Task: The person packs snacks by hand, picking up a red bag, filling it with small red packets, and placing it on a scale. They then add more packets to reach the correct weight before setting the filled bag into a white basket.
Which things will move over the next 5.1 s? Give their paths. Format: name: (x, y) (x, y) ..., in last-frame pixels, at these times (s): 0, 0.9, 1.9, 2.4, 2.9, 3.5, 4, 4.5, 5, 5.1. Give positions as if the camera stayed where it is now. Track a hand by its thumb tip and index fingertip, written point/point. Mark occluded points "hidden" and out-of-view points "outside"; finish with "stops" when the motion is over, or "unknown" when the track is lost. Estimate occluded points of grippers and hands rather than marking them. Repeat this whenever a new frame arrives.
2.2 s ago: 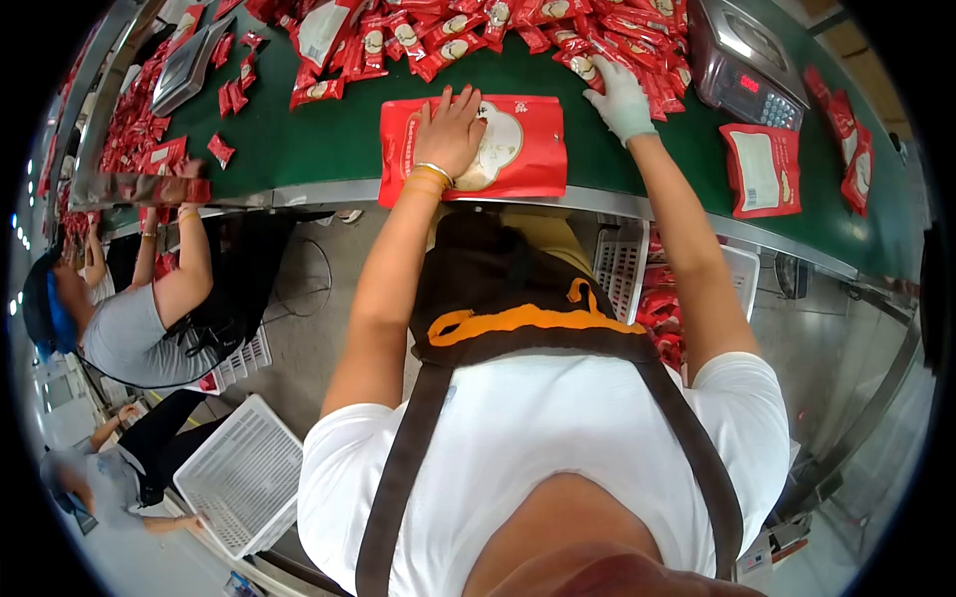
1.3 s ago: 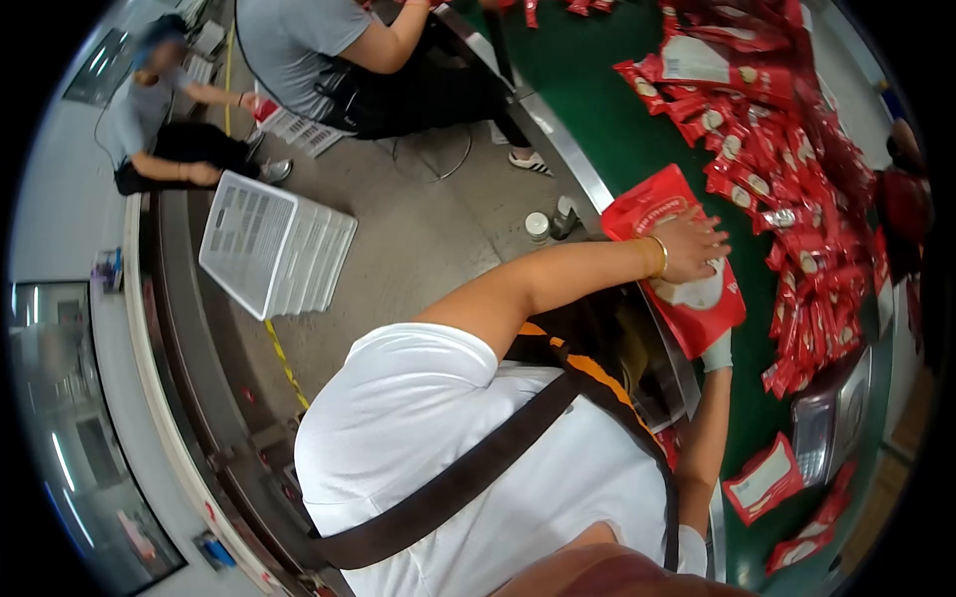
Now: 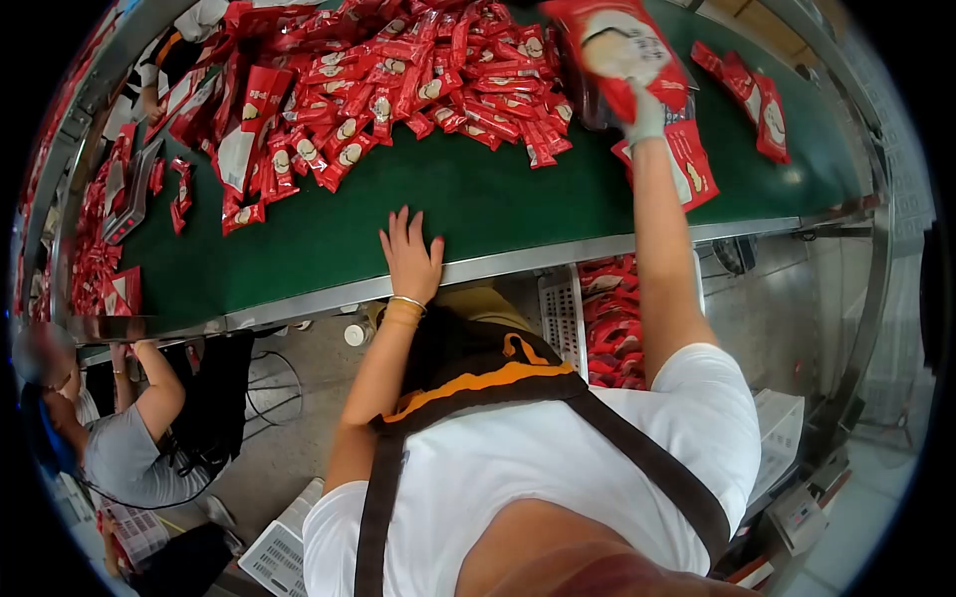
large red snack bag: (617, 54) (643, 67) (699, 347) hidden hidden hidden hidden hidden hidden hidden
large red snack bag: (677, 166) (677, 166) (677, 166) (677, 166) (674, 176) (392, 227) (377, 232) (346, 236) stops
large red snack bag: hidden hidden hidden hidden hidden hidden hidden (416, 31) (408, 132) (455, 123)
right hand: (619, 78)/(620, 72) (578, 171)/(582, 173) (719, 341)/(714, 347) (588, 313)/(591, 311) (649, 172)/(655, 166) (493, 191)/(501, 172) (439, 200)/(450, 182) (450, 147)/(458, 139) (445, 113)/(452, 102) (493, 125)/(499, 112)

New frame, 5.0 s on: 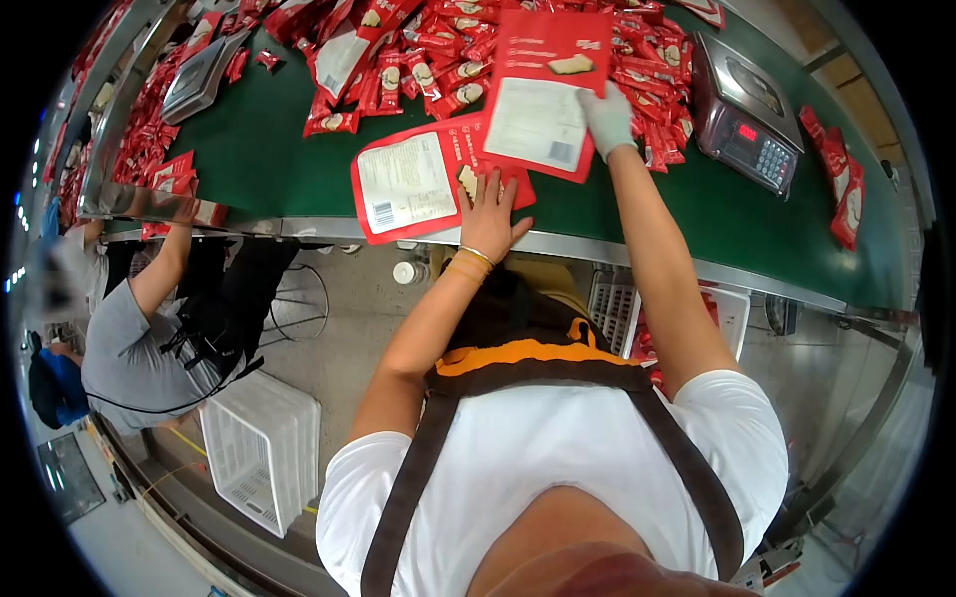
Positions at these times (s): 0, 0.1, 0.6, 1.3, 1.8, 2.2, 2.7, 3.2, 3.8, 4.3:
large red snack bag: (441, 179) (441, 175) (431, 167) (467, 186) (467, 188) (467, 189) (468, 189) (466, 190) (504, 205) (496, 191)
large red snack bag: (545, 93) (605, 103) (564, 211) (487, 174) stops
bunch of small red packets: hidden hidden hidden hidden hidden (549, 108) (581, 150) (561, 188) hidden hidden
left hand: (526, 215)/(515, 175) (520, 207)/(513, 176) (473, 184)/(474, 173) (504, 207)/(527, 186) (509, 214)/(528, 194) (533, 202)/(528, 196) (516, 199)/(504, 196) (508, 197)/(503, 197) (503, 150)/(508, 133) (466, 153)/(470, 130)
right hand: (584, 88)/(591, 80) (635, 118)/(640, 108) (577, 232)/(587, 215) (612, 128)/(612, 90) (523, 81)/(492, 59) (549, 128)/(546, 83) (584, 157)/(592, 125) (582, 214)/(576, 167) (521, 212)/(505, 188) (517, 203)/(505, 186)

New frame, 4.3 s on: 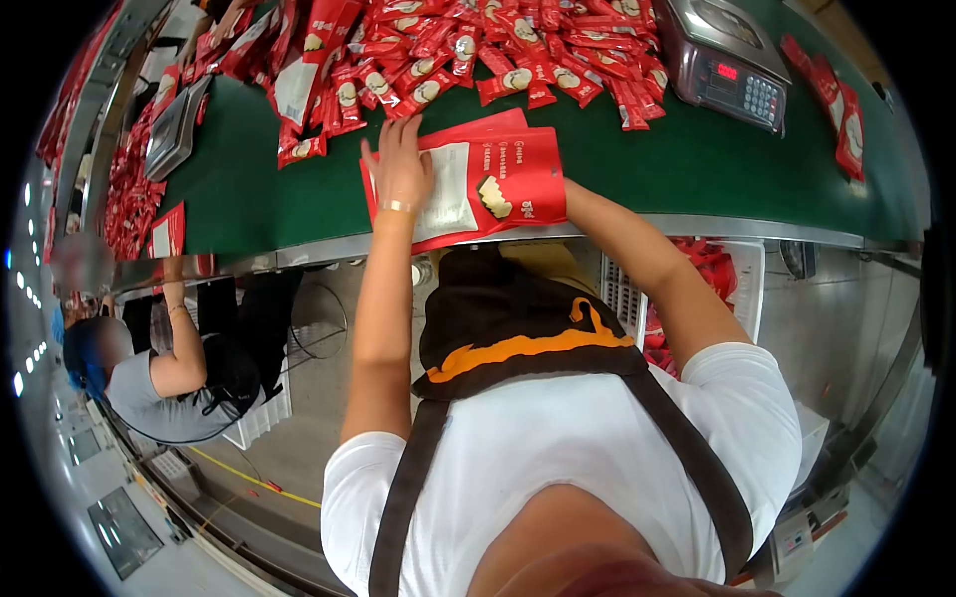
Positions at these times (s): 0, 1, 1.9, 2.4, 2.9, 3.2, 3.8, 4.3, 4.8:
bunch of small red packets: hidden (555, 112) (576, 177) hidden hidden hidden hidden hidden hidden
bunch of small red packets: hidden hidden hidden hidden hidden hidden (558, 74) (614, 192) hidden
left hand: (429, 154)/(428, 129) (452, 162)/(438, 129) (453, 160)/(435, 129) (469, 164)/(461, 126) (473, 168)/(470, 133) (467, 162)/(459, 131) stops
right hand: (493, 192)/(478, 176) (576, 123)/(558, 99) (597, 192)/(578, 156) (526, 199)/(507, 194) (503, 171)/(497, 179) (600, 148)/(565, 150) (566, 79)/(561, 55) (632, 215)/(631, 182) (506, 172)/(491, 168)

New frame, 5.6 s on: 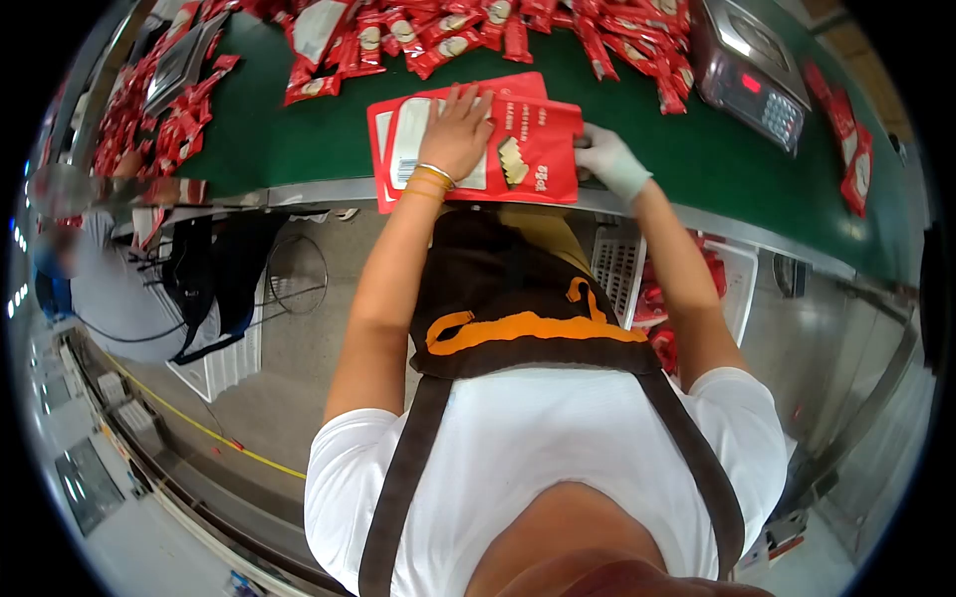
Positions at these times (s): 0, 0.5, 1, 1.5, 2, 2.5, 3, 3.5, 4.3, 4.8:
large red snack bag: (481, 149) (476, 147) (486, 140) (660, 112) (827, 105) (775, 66) (775, 66) (750, 182) (679, 330) hidden
left hand: (490, 119)/(487, 88) (499, 124)/(489, 86) (533, 97)/(523, 92) (572, 148)/(576, 115) (552, 166)/(543, 127) stops
right hand: (563, 150)/(558, 140) (504, 155)/(492, 142) (606, 98)/(608, 82) (690, 142)/(689, 132) (825, 120)/(820, 116) (804, 153)/(777, 132) (779, 173)/(760, 165) unknown

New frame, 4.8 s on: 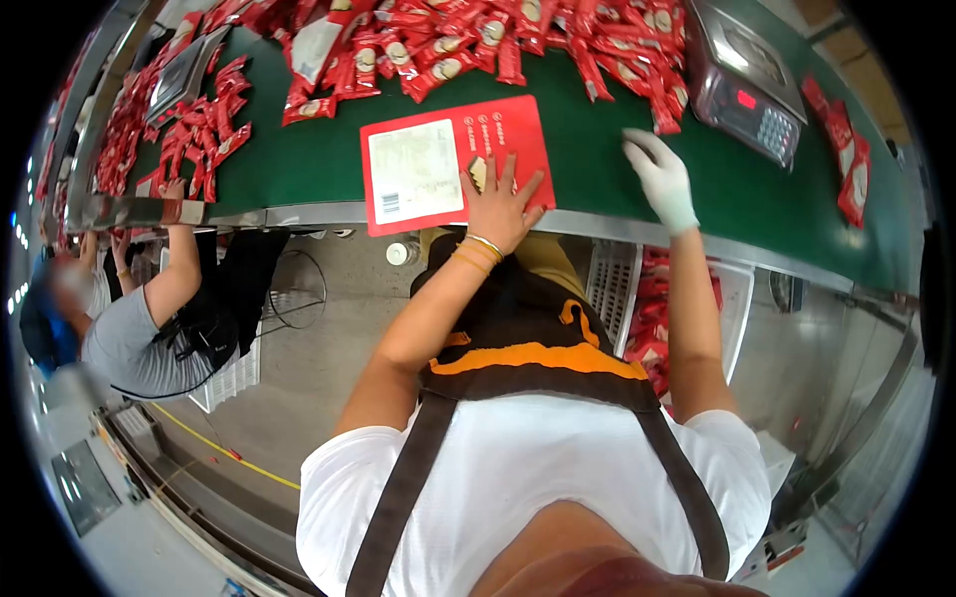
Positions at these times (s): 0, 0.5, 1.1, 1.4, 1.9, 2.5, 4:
large red snack bag: (456, 166) (456, 165) (462, 170) (457, 165) (457, 166) (492, 170) (495, 166)
bunch of small red packets: hidden (518, 1) (578, 108) (578, 112) (540, 164) hidden hidden
left hand: (540, 208)/(539, 172) (525, 196)/(518, 170) (533, 161)/(515, 140) (518, 160)/(500, 143) (507, 151)/(505, 149) (484, 121)/(487, 108) (487, 152)/(479, 117)
right hand: (625, 140)/(624, 122) (506, 21)/outside (592, 135)/(586, 98) (593, 143)/(587, 109) (568, 182)/(544, 159) (513, 187)/(506, 183) (628, 99)/(636, 73)

